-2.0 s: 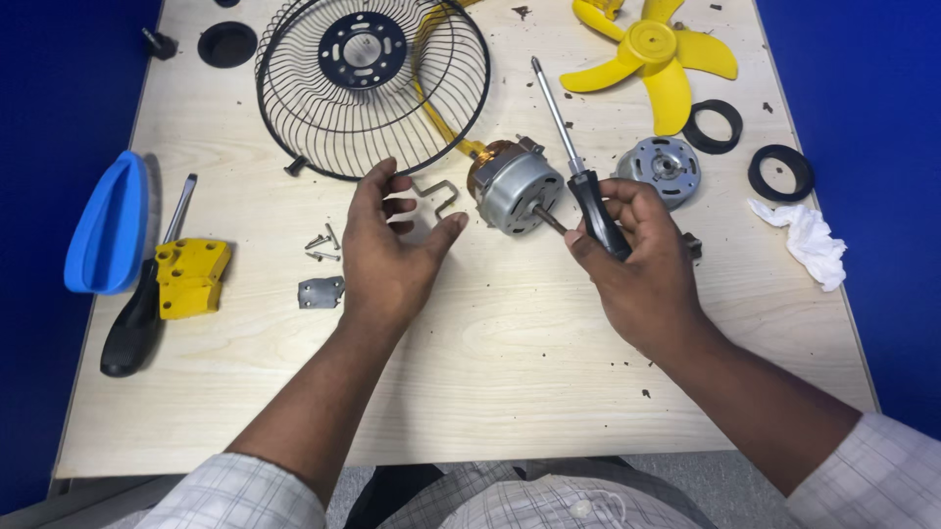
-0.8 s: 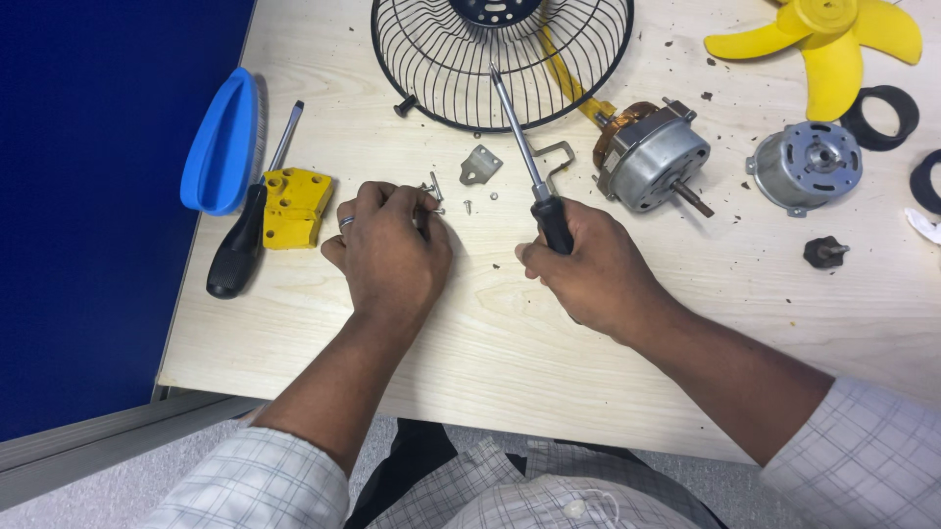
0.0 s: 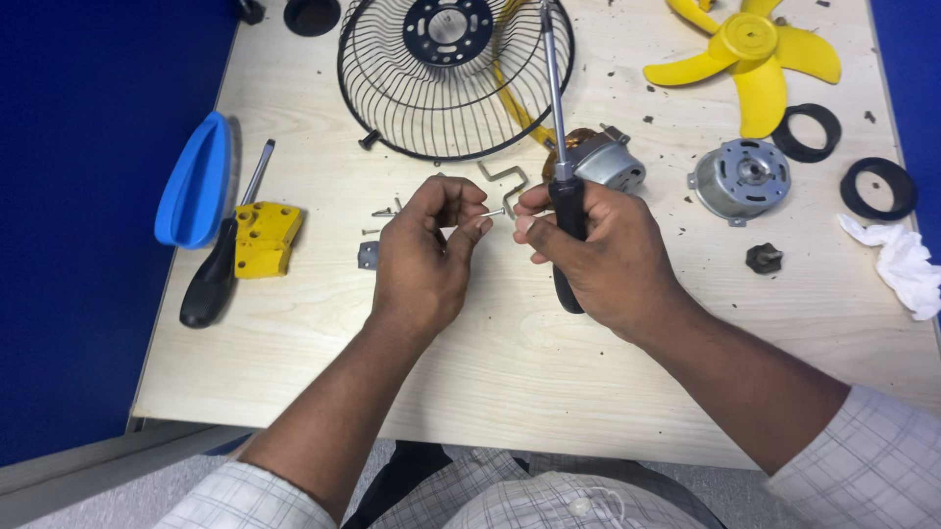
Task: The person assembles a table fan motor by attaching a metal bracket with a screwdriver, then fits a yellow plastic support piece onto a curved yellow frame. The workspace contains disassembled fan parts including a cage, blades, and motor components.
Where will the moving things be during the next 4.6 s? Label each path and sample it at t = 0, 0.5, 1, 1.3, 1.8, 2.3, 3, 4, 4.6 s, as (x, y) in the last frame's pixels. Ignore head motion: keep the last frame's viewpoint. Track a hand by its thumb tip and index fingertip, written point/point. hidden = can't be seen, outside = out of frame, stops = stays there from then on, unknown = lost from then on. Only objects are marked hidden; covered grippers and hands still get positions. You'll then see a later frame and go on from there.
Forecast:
black-handled Phillips screwdriver: (565, 175) (635, 167) (598, 148) (586, 155) (579, 148) (583, 131) (609, 118) (623, 204) (652, 222)
fan motor with copper windings and shaft: (600, 165) (590, 156) (587, 160) (584, 159) (576, 163) (566, 160) (586, 165) (568, 167) (568, 167)
long silver screw: (493, 213) (577, 205) (572, 173) (573, 173) (561, 174) hidden hidden hidden hidden
left hand: (486, 226)/(480, 208) (555, 206)/(548, 181) (558, 190)/(541, 157) (562, 187)/(547, 160) (553, 191)/(540, 156) (541, 194)/(522, 144) (427, 228)/(417, 206) (482, 126)/(483, 131) (520, 118)/(521, 117)
right hand: (527, 226)/(523, 205) (581, 226)/(590, 213) (582, 192)/(613, 195) (574, 192)/(596, 179) (566, 192)/(595, 179) (557, 181)/(604, 161) (561, 181)/(616, 177) (636, 268)/(636, 232) (684, 306)/(687, 245)

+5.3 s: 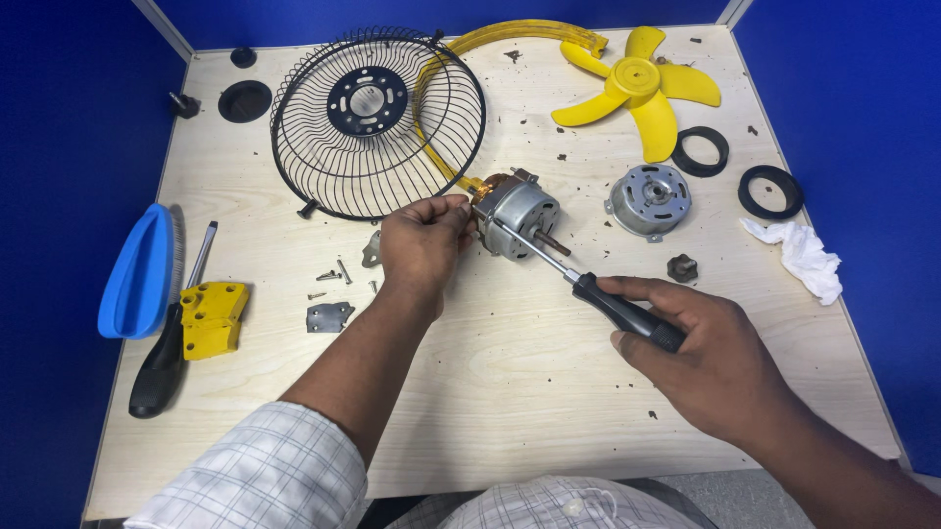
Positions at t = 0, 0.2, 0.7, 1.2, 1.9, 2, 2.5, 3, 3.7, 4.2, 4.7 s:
black-handled Phillips screwdriver: (576, 279) (578, 279) (578, 279) (572, 279) (569, 281) (570, 280) (581, 290) (577, 295) (541, 334) (463, 339) (404, 348)
black-handled flathead screwdriver: (176, 307) (176, 307) (176, 307) (176, 307) (176, 307) (176, 307) (176, 307) (176, 307) (176, 307) (176, 307) (165, 331)
flat dark metal plate: (329, 316) (329, 316) (329, 316) (329, 316) (329, 316) (329, 316) (329, 316) (329, 316) (324, 326) (328, 335) (328, 335)
left hand: (464, 207)/(473, 206) (466, 208)/(474, 205) (468, 212)/(474, 203) (476, 216)/(476, 199) (483, 222)/(474, 200) (484, 224)/(473, 202) (468, 208)/(479, 210) (410, 239)/(408, 241) (315, 329)/(304, 316) (237, 380)/(168, 358) (246, 363)/(178, 354)
right hand: (614, 344)/(606, 291) (613, 341)/(601, 286) (614, 343)/(601, 284) (645, 301)/(623, 310) (645, 300)/(625, 309) (637, 297)/(614, 303) (623, 334)/(622, 314) (608, 336)/(619, 317) (544, 395)/(550, 377) (464, 404)/(472, 378) (410, 409)/(418, 388)

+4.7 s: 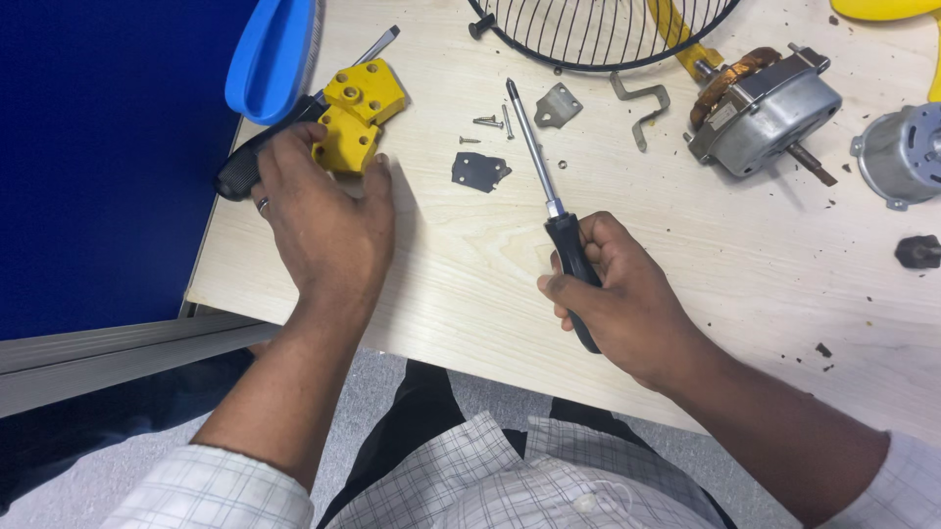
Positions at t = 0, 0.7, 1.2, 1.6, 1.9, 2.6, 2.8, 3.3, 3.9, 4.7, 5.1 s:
black-handled Phillips screwdriver: (557, 213) (549, 214) (554, 214) (575, 203) (597, 200) (606, 181) (612, 170) (641, 210) (682, 257) (658, 271) (697, 251)
yellow plastic piece with raised socket: (366, 91) (433, 114) (433, 114) (436, 112) (399, 104) (433, 107) stops
yellow plastic piece with three holes: (346, 143) (325, 130) (345, 129) (361, 135) (350, 133) (384, 156) stops
black-handled flathead screwdriver: (312, 104) (348, 99) stops
left hand: (380, 173)/(315, 138) (434, 166)/(359, 92) (372, 177)/(299, 141) (437, 173)/(435, 127) (410, 162)/(403, 121) (525, 125)/(546, 72) (529, 125)/(547, 42) (564, 175)/(566, 157) (565, 167)/(579, 148) (603, 182)/(618, 168) (551, 210)/(561, 193)
right hand: (545, 281)/(558, 262) (540, 278)/(553, 255) (545, 279)/(557, 258) (557, 268)/(566, 246) (569, 256)/(583, 244) (605, 210)/(584, 214) (618, 209)/(593, 211) (636, 251)/(624, 246) (674, 300)/(668, 294) (648, 300)/(659, 299) (658, 278)/(669, 286)

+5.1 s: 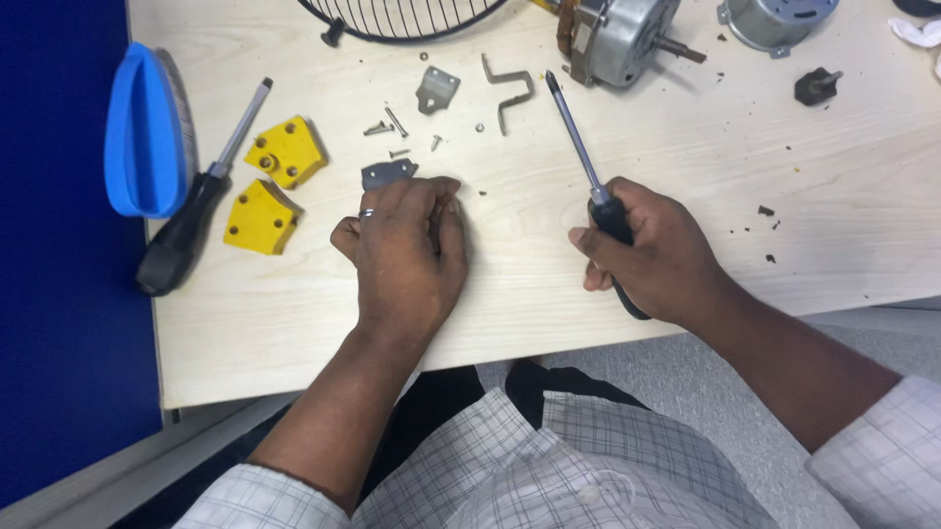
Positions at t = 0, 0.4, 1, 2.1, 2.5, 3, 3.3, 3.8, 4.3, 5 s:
black-handled Phillips screwdriver: (601, 197) (603, 193) (609, 195) (651, 159) (571, 196) (541, 178) (522, 180) (577, 156) outside (739, 7)
fan motor with copper windings and shaft: (615, 35) (615, 35) (615, 35) (652, 1) outside outside outside outside outside outside
bent metal strip bracket: (512, 87) (512, 87) (512, 87) (512, 87) (515, 102) (516, 98) (478, 106) (469, 70) stops
left hand: (447, 215)/(452, 194) (449, 240)/(451, 204) (457, 239)/(440, 199) (453, 240)/(431, 204) (449, 237)/(426, 201) (449, 242)/(395, 183) (452, 240)/(400, 182) (463, 194)/(458, 171) (478, 150)/(478, 141) (581, 57)/(580, 40)
right hand: (576, 236)/(590, 239) (581, 231)/(587, 221) (587, 231)/(592, 227) (638, 155)/(625, 185) (557, 204)/(569, 234) (546, 178)/(528, 203) (525, 181)/(513, 203) (565, 163)/(563, 178) outside (700, 46)/outside

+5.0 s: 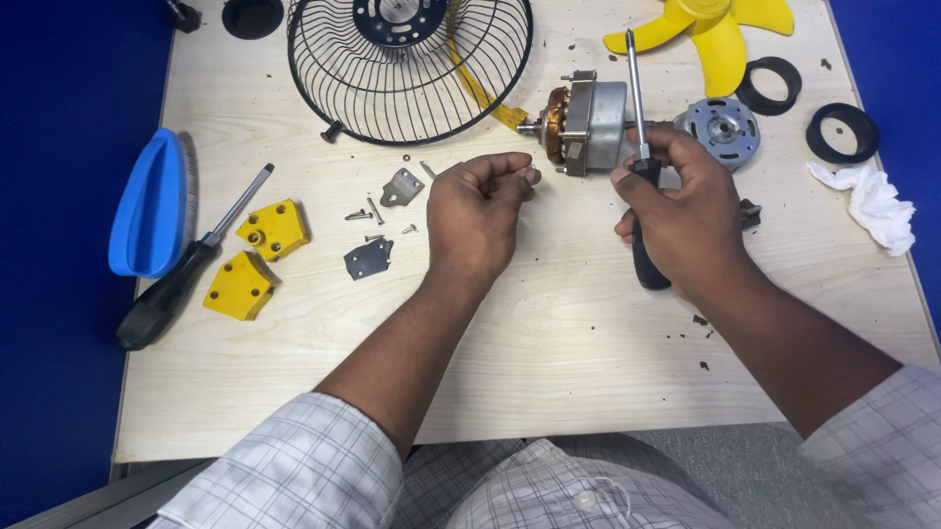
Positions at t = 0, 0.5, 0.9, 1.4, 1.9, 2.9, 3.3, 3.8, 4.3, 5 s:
black-handled Phillips screwdriver: (644, 154) (665, 133) (666, 136) (672, 134) (673, 142) (667, 224) (666, 219) (659, 215) (634, 224) (637, 215)
fan motor with copper windings and shaft: (587, 126) (596, 119) (605, 115) (601, 120) (602, 119) (584, 127) (579, 125) (576, 122) (575, 122) (560, 122)
left hand: (528, 174)/(529, 162) (552, 164)/(551, 148) (542, 164)/(543, 152) (564, 160)/(561, 152) (567, 152)/(565, 140) (542, 150)/(546, 136) (540, 145)/(544, 132) (542, 148)/(541, 130) (559, 149)/(535, 133) (528, 144)/(511, 127)
right hand: (617, 177)/(631, 141) (632, 159)/(648, 117) (633, 163)/(655, 118) (637, 160)/(655, 127) (641, 163)/(658, 133) (684, 267)/(695, 226) (685, 260)/(687, 215) (678, 258)/(677, 215) (655, 265)/(651, 227) (680, 285)/(664, 223)

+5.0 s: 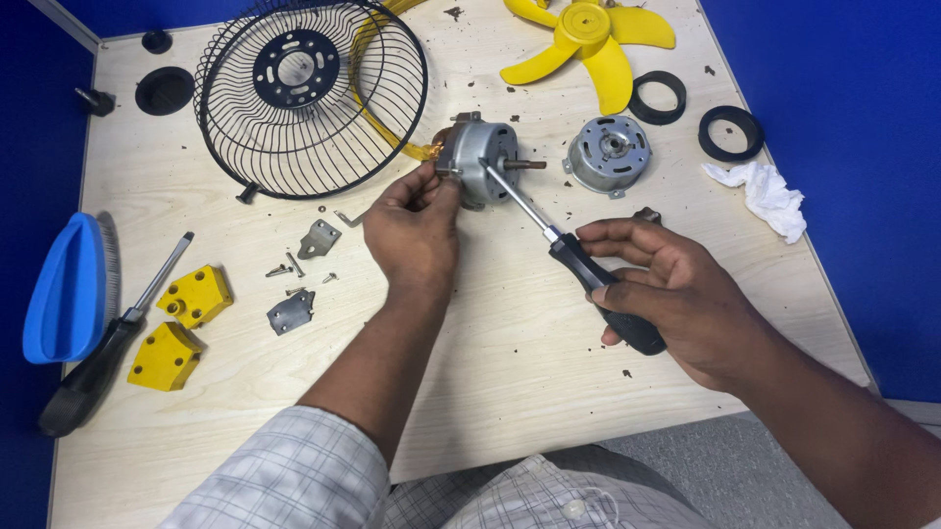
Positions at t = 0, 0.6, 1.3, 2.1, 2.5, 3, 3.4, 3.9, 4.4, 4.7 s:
black-handled Phillips screwdriver: (554, 237) (541, 226) (548, 195) (563, 222) (562, 228) (549, 233) (547, 235) (556, 222) (558, 215) (558, 210)
right hand: (600, 295)/(581, 240) (590, 288)/(573, 237) (611, 246)/(582, 222) (637, 258)/(609, 240) (629, 267)/(609, 236) (612, 268)/(594, 245) (620, 261)/(592, 253) (631, 245)/(602, 240) (636, 238)/(612, 223) (639, 229)/(612, 225)

